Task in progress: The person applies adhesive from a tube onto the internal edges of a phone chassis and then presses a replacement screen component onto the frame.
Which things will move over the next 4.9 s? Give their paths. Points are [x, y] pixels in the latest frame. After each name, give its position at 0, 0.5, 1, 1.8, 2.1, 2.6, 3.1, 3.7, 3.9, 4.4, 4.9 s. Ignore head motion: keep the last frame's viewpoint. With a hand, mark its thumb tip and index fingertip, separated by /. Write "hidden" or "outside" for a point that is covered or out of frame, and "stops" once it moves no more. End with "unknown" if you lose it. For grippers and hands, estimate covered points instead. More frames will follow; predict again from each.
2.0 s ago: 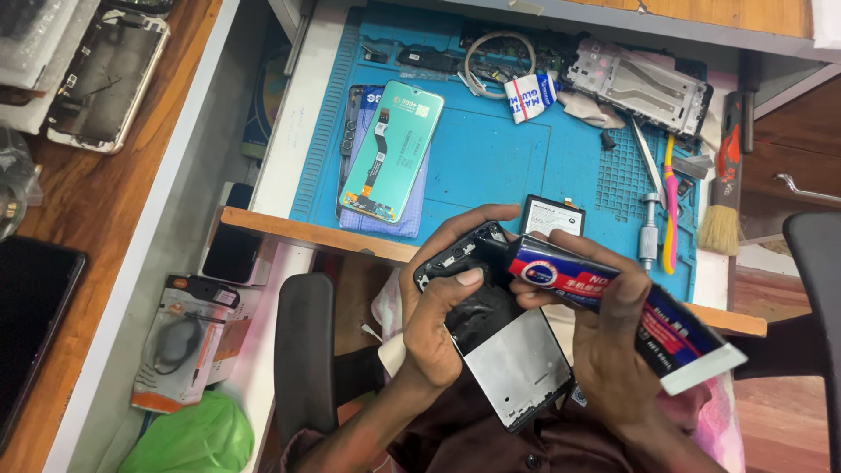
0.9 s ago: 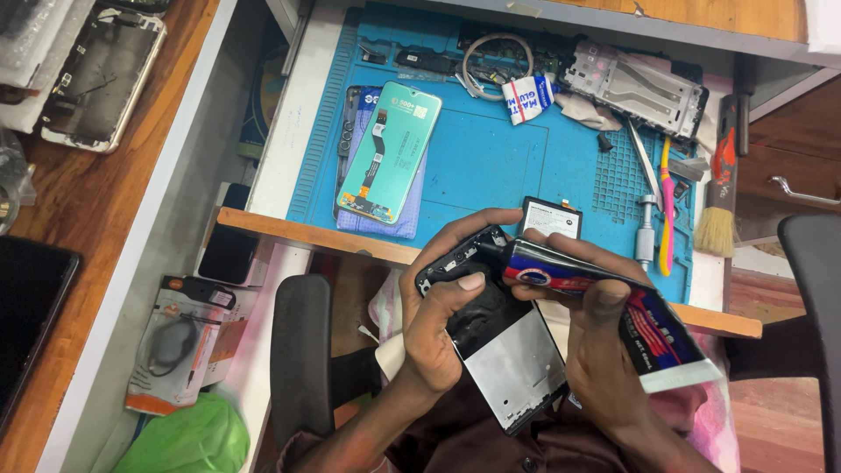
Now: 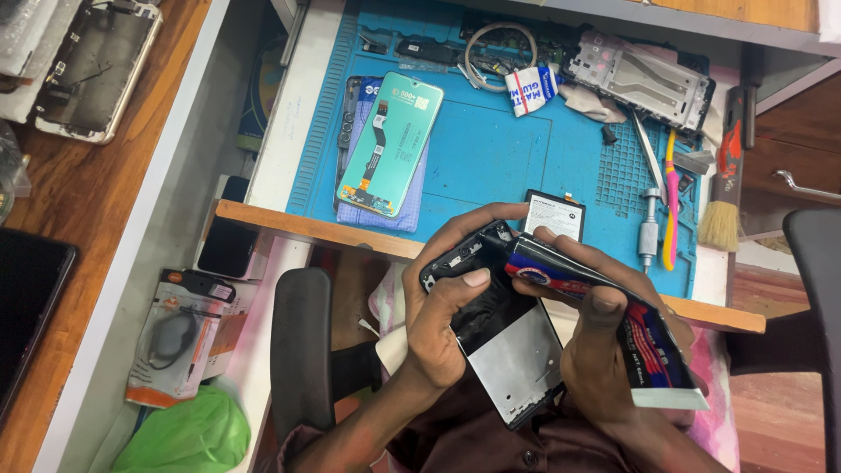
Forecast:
blue and red adhesive tube: [605, 285] [605, 281] [640, 289] [628, 266] [580, 284] [559, 285] [549, 292] [534, 276] [533, 280] [555, 315] [539, 296]
black and silver phone chassis: [497, 323] [496, 324] [495, 323] [499, 320] [487, 304] [466, 305] [472, 322] [441, 326] [439, 335] [486, 335] [463, 330]
left hand: [473, 280]/[512, 211] [473, 278]/[509, 211] [472, 279]/[508, 212] [541, 311]/[543, 232] [558, 336]/[550, 270] [542, 356]/[533, 288] [549, 388]/[546, 302] [499, 337]/[515, 278] [532, 360]/[528, 289] [546, 357]/[569, 332] [541, 380]/[542, 296]
right hand: [607, 301]/[571, 240] [617, 283]/[569, 246] [650, 269]/[599, 255] [675, 237]/[604, 228] [708, 258]/[571, 261] [621, 254]/[573, 292] [602, 238]/[574, 240] [651, 248]/[574, 245] [639, 262]/[583, 243] [605, 272]/[597, 261] [611, 268]/[601, 287]

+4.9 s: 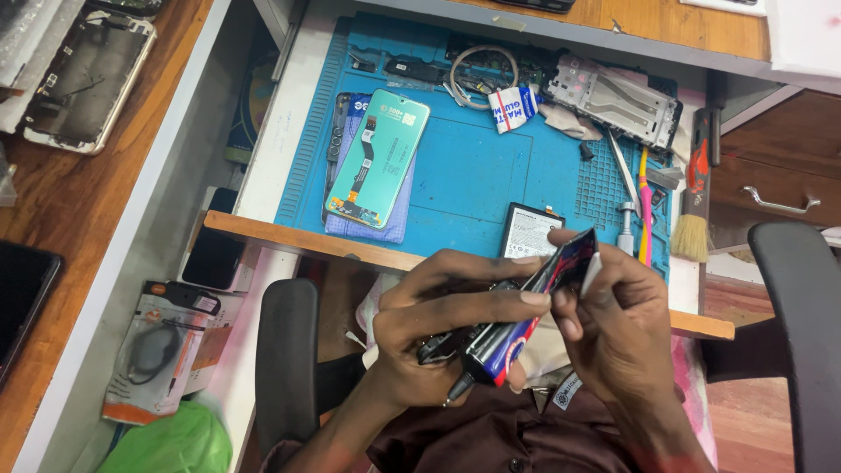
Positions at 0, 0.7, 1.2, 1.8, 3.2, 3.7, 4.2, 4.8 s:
blue and red adhesive tube: [530, 302] [519, 304] [525, 303] [551, 269] [561, 283] [555, 288] [550, 292] [549, 295]
black and silver phone chassis: [457, 335] [460, 328] [464, 305] [469, 298] [475, 330] stops
left hand: [533, 383]/[533, 302] [542, 349]/[532, 280] [515, 329]/[529, 277] [525, 320]/[520, 255] [509, 299]/[505, 229] [512, 298]/[503, 227] [512, 304]/[509, 221] [518, 299]/[507, 224]
right hand: [597, 276]/[588, 295] [547, 295]/[568, 262] [544, 316]/[545, 258] [598, 271]/[583, 215] [544, 296]/[573, 250] [543, 310]/[564, 263] [536, 306]/[563, 269] [535, 301]/[556, 268]

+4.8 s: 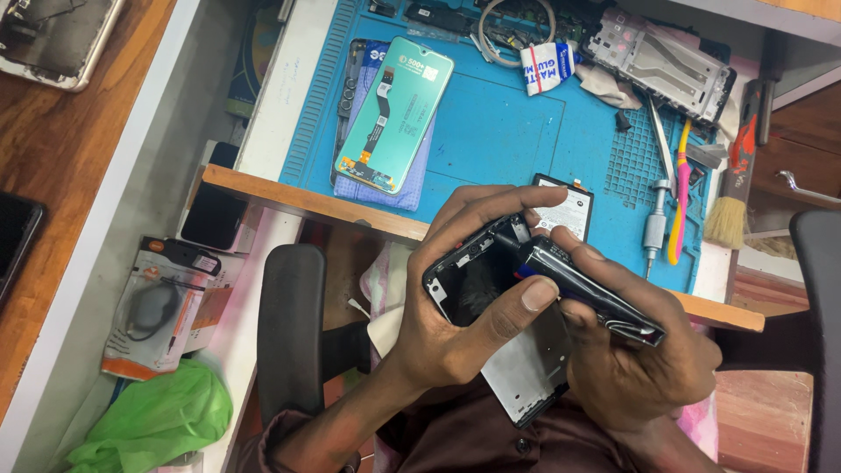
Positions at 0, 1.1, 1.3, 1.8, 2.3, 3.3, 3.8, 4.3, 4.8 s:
blue and red adhesive tube: [586, 286] [594, 289] [595, 289] [593, 291] [597, 291] [596, 291] [598, 292] [597, 294] [627, 290]
right hand: [571, 292]/[594, 257] [580, 294]/[603, 255] [581, 293]/[602, 256] [582, 293]/[600, 257] [583, 295]/[603, 259] [579, 289]/[604, 257] [582, 293]/[602, 259] [582, 295]/[605, 262] [622, 309]/[635, 261]

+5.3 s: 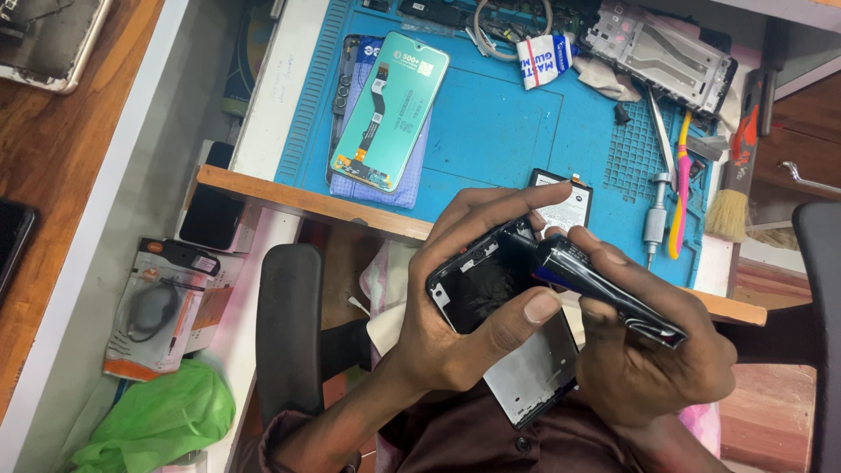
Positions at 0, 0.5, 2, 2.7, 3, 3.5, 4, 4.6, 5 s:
right hand: [592, 290]/[614, 255] [581, 291]/[606, 263] [582, 288]/[610, 259] [595, 282]/[619, 257] [598, 282]/[620, 260] [599, 284]/[622, 259] [602, 282]/[621, 256] [599, 274]/[623, 248] [593, 276]/[623, 249]

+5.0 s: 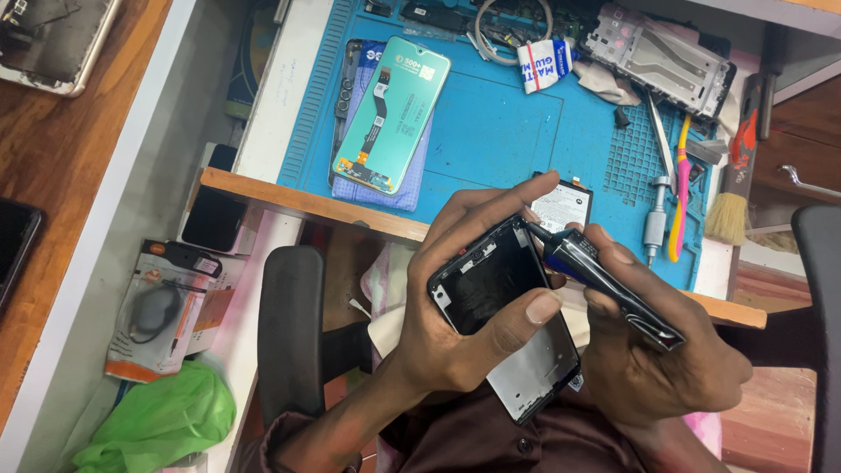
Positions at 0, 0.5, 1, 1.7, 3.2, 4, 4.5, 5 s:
blue and red adhesive tube: [608, 284] [609, 285] [633, 253] [664, 195] [522, 316] [526, 316] [528, 311] [531, 307]
black and silver phone chassis: [506, 319] [507, 319] [487, 277] [539, 313] [509, 265] stops
left hand: [565, 304]/[542, 186] [565, 298]/[542, 181] [527, 350]/[367, 150] [479, 203]/[587, 205] [475, 204]/[536, 160] [478, 204]/[535, 158] [479, 207]/[532, 161] [483, 200]/[540, 156]
right hand: [593, 277]/[622, 249] [592, 278]/[619, 254] [665, 269]/[633, 229] [709, 207]/[669, 178] [512, 307]/[521, 287] [528, 305]/[523, 294] [532, 298]/[530, 287] [543, 292]/[533, 282]

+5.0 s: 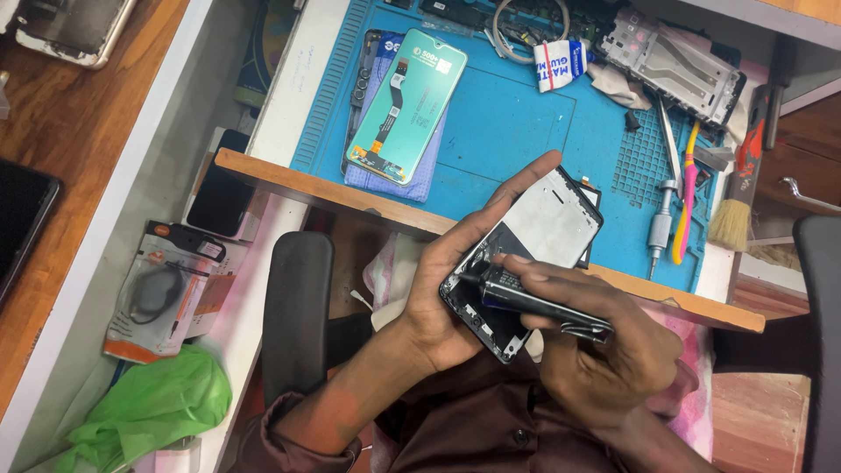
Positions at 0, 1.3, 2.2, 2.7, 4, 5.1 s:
blue and red adhesive tube: [540, 304] [543, 298] [544, 298] [547, 289] [551, 280] [554, 279]
left hand: [500, 194]/[558, 153] [496, 199]/[547, 157] [497, 201]/[548, 158] [491, 203]/[543, 163] stops
right hand: [552, 290]/[544, 279] [551, 286]/[549, 271] [548, 288]/[547, 273] [558, 281]/[554, 263] [565, 276]/[556, 255] [576, 282]/[562, 254]

